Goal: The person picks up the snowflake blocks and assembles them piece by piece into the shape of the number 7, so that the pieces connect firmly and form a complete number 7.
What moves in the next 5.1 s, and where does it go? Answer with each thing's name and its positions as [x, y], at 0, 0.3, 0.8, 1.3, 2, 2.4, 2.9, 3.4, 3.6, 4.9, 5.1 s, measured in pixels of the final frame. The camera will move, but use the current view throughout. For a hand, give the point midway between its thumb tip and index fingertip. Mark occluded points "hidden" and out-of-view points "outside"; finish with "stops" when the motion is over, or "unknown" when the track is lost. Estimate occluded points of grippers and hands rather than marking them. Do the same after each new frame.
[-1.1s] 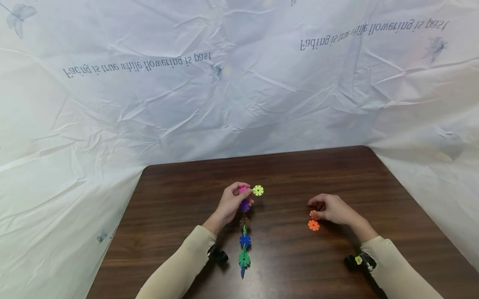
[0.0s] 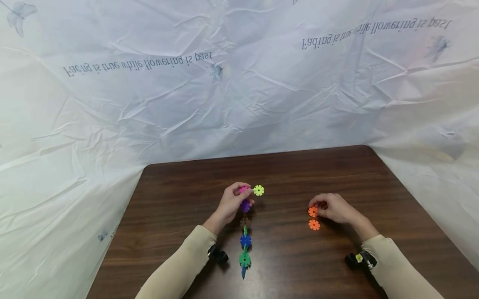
orange snowflake block: [313, 212] [310, 208] [299, 201] [291, 196] [277, 192] [273, 192] [271, 192] [269, 192] stops
right hand: [316, 211] [312, 208] [303, 202] [294, 197] [281, 192] [276, 192] [274, 192] [272, 194] [272, 194] stops

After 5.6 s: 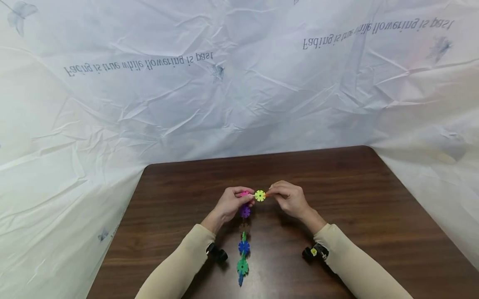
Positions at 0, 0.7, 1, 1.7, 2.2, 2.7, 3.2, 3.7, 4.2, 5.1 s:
right hand: [270, 195] [269, 194] [268, 193] [269, 194] [275, 190] [286, 190] [298, 195] [304, 202] [306, 213] [314, 229]

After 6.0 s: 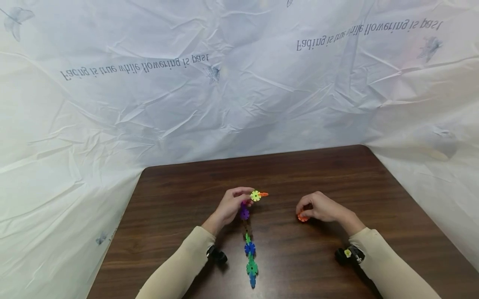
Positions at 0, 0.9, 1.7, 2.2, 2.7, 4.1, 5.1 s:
multicolored snowflake block chain: [247, 229] [247, 230] [246, 230] [246, 229] [247, 230] [257, 236] [256, 237]
orange snowflake block: [302, 217] [281, 201] [275, 196] [273, 195] [270, 193] [270, 194] [269, 200]
left hand: [254, 195] [253, 195] [253, 195] [253, 195] [254, 196] [255, 200] [255, 204]
right hand: [301, 217] [282, 200] [276, 195] [274, 192] [272, 191] [272, 193] [273, 199]

